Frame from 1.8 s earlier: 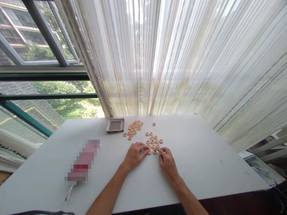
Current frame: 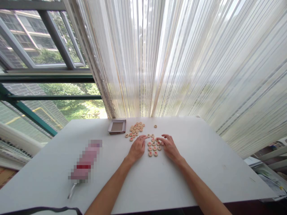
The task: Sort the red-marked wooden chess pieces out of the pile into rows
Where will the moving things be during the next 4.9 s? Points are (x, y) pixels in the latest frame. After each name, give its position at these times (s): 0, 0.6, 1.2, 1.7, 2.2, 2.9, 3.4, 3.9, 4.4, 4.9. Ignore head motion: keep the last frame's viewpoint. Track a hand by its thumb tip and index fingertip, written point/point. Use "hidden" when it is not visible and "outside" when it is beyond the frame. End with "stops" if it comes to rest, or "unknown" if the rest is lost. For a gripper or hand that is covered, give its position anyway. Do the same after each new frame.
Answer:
round wooden chess piece with red mark: hidden hidden hidden hidden hidden (146, 138) (149, 146) (149, 149) (149, 149) (144, 143)
left hand: (144, 141)/(149, 137) (144, 141)/(150, 135) (137, 128)/(139, 123) (143, 130)/(146, 128) (145, 131)/(146, 131) (147, 141)/(149, 139) (148, 149)/(149, 145) (149, 152)/(149, 150) (149, 151)/(149, 149) (143, 143)/(144, 141)
right hand: (165, 143)/(157, 139) (165, 142)/(158, 139) (169, 140)/(164, 135) (168, 139)/(164, 135) (168, 138)/(165, 135) (164, 142)/(160, 139) (152, 151)/(149, 147) (152, 153)/(148, 150) (151, 154)/(147, 150) (164, 142)/(157, 138)

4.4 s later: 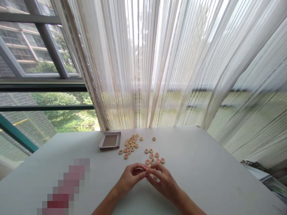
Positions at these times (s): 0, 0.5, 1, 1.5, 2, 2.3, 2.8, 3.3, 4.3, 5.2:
round wooden chess piece with red mark: (147, 170) (142, 162) (142, 163) (142, 163) (141, 162) (142, 162) (141, 162) (139, 160) (140, 160) (144, 161)
left hand: (147, 173)/(147, 170) (140, 162)/(141, 158) (140, 163)/(141, 158) (140, 163)/(141, 158) (140, 163)/(141, 159) (140, 163)/(140, 159) (139, 163)/(140, 157) (139, 162)/(140, 156) (140, 162)/(140, 156) (142, 163)/(142, 159)
right hand: (150, 177)/(145, 172) (165, 158)/(156, 154) (161, 158)/(152, 156) (161, 158)/(153, 156) (161, 159)/(152, 155) (161, 158)/(153, 155) (165, 156)/(156, 150) (157, 153)/(150, 151) (157, 153)/(147, 150) (147, 165)/(143, 159)

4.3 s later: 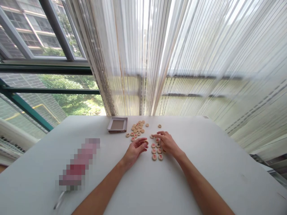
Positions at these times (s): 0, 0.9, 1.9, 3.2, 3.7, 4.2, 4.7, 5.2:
left hand: (147, 144)/(147, 139) (148, 145)/(149, 142) (150, 149)/(150, 143) (151, 148)/(152, 142) (151, 150)/(154, 144) (150, 150)/(152, 143) (150, 148)/(150, 142) (149, 146)/(150, 142)
right hand: (162, 139)/(153, 135) (153, 147)/(150, 141) (152, 149)/(151, 145) (153, 146)/(152, 143) (152, 148)/(154, 146) (154, 145)/(153, 145) (154, 146)/(152, 141) (153, 146)/(151, 143)

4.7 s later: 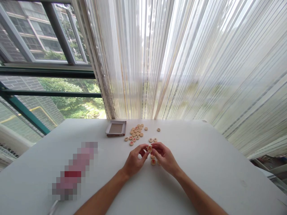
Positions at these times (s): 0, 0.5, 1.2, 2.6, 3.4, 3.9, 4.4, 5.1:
left hand: (149, 152)/(149, 146) (148, 151)/(149, 147) (150, 153)/(148, 153) (150, 152)/(149, 146) (151, 156)/(151, 150) (151, 156)/(151, 150) (151, 154)/(150, 147) (150, 152)/(148, 149)
right hand: (153, 150)/(152, 146) (152, 151)/(150, 148) (149, 156)/(147, 152) (152, 152)/(149, 146) (151, 153)/(152, 153) (154, 150)/(152, 152) (153, 151)/(150, 148) (152, 153)/(149, 150)

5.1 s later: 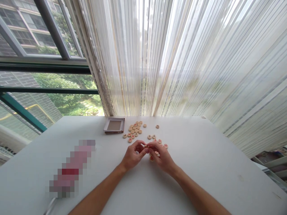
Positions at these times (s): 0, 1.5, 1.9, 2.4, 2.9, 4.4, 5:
left hand: (148, 149)/(146, 145) (148, 149)/(147, 144) (149, 150)/(149, 145) (150, 154)/(150, 148) (147, 148)/(145, 143) (145, 146)/(149, 142) (145, 148)/(151, 142)
right hand: (150, 150)/(147, 147) (151, 148)/(149, 144) (150, 148)/(149, 145) (151, 147)/(150, 150) (165, 136)/(163, 135) (162, 137)/(157, 139) (160, 139)/(155, 141)

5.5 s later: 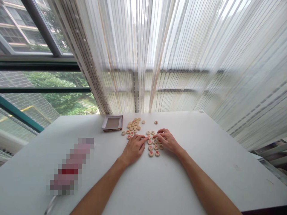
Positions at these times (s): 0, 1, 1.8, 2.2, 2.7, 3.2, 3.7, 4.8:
left hand: (144, 144)/(151, 137) (145, 144)/(151, 136) (144, 144)/(150, 137) (144, 143)/(150, 137) (144, 143)/(149, 137) (143, 142)/(149, 137) (143, 143)/(150, 137) (142, 131)/(144, 129)
right hand: (158, 134)/(153, 136) (162, 132)/(158, 135) (163, 135)/(159, 140) (163, 136)/(159, 140) (165, 134)/(160, 138) (165, 133)/(160, 136) (163, 133)/(159, 136) (164, 130)/(159, 133)

